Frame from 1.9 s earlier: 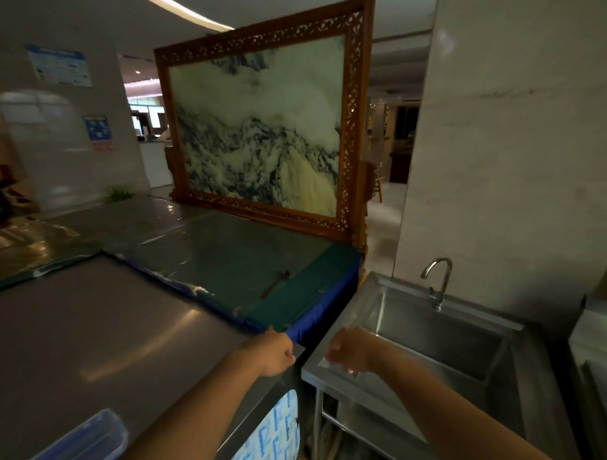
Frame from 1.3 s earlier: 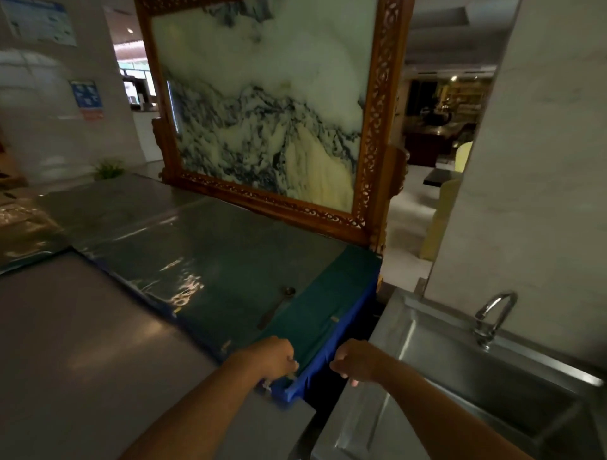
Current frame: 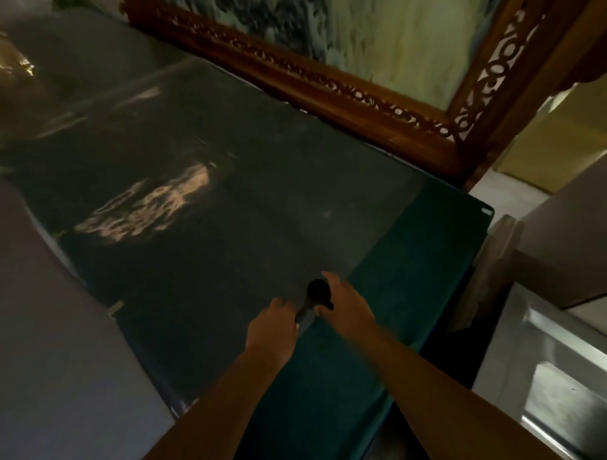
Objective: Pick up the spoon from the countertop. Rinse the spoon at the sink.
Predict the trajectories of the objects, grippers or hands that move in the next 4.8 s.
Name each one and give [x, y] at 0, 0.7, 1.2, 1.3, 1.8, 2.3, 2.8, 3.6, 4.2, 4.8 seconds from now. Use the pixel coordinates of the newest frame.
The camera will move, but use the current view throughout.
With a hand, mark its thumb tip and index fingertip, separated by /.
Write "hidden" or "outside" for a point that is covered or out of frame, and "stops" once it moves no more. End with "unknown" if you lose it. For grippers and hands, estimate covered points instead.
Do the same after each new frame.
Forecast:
dark long-handled spoon: [305, 311] [378, 352] outside outside outside outside outside outside outside outside
left hand: [297, 318]/[292, 311] [377, 348]/[372, 361] outside outside outside outside outside outside outside outside
right hand: [314, 306]/[325, 272] [391, 353]/[398, 322] outside outside outside outside outside outside outside outside

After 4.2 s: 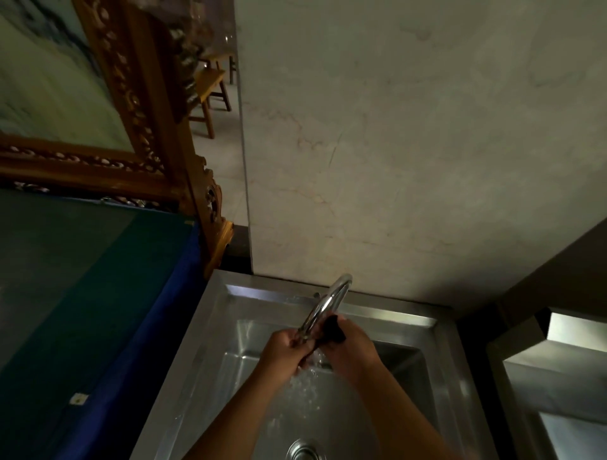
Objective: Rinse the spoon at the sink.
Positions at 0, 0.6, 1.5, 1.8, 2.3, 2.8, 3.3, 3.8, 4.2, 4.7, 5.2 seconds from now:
dark long-handled spoon: [305, 345] [326, 333] [267, 381] [275, 382] [281, 387] [284, 390] [283, 394] [285, 395] [273, 384] [283, 395] [279, 389]
left hand: [317, 337]/[314, 347] [291, 353]/[296, 352] [253, 387]/[259, 408] [269, 392]/[269, 411] [277, 401]/[268, 415] [280, 398]/[287, 421] [282, 399]/[288, 419] [283, 392]/[290, 412] [264, 383]/[267, 405] [277, 401]/[284, 420] [272, 392]/[279, 411]
right hand: [341, 319]/[322, 319] [377, 296]/[364, 293] [293, 336]/[285, 339] [295, 334]/[287, 331] [301, 337]/[292, 341] [302, 343]/[294, 340] [298, 354]/[289, 346] [301, 346]/[296, 342] [313, 358]/[301, 351] [307, 315]/[305, 311] [316, 314]/[317, 301]

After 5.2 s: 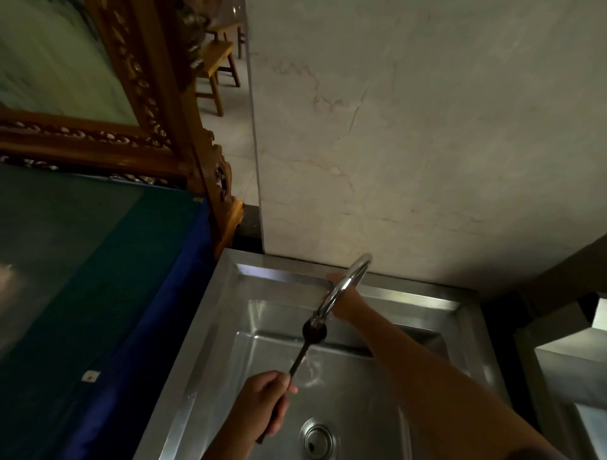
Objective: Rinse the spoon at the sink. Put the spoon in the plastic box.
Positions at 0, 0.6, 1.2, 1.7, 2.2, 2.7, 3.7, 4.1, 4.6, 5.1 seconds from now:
dark long-handled spoon: [292, 373] [284, 396] [325, 453] outside outside outside outside outside hidden hidden
left hand: [285, 376]/[292, 395] [275, 398]/[274, 426] outside outside outside outside outside outside unknown
right hand: [331, 296]/[332, 283] [337, 354]/[333, 374] outside/[410, 435] outside outside outside outside outside unknown

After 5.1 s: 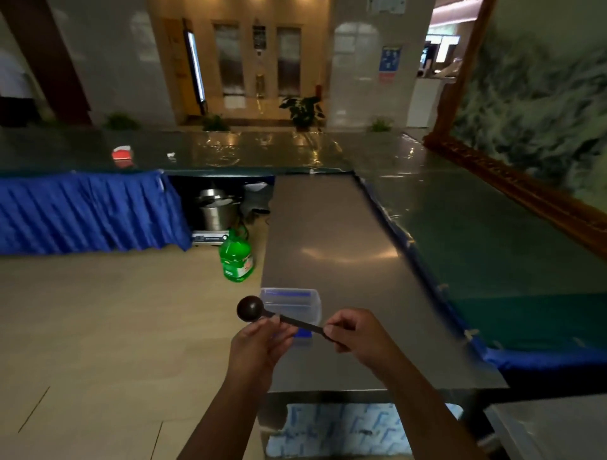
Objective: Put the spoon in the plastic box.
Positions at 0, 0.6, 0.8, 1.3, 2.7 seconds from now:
dark long-handled spoon: [288, 321] [280, 280] [277, 285] [282, 299] [284, 308]
left hand: [279, 320]/[283, 318] [270, 279]/[274, 278] [269, 283]/[272, 283] [277, 299]/[281, 299] [278, 302]/[283, 304]
right hand: [325, 329]/[324, 333] [304, 286]/[305, 287] [300, 291]/[301, 291] [304, 304]/[304, 307] [304, 311]/[307, 308]

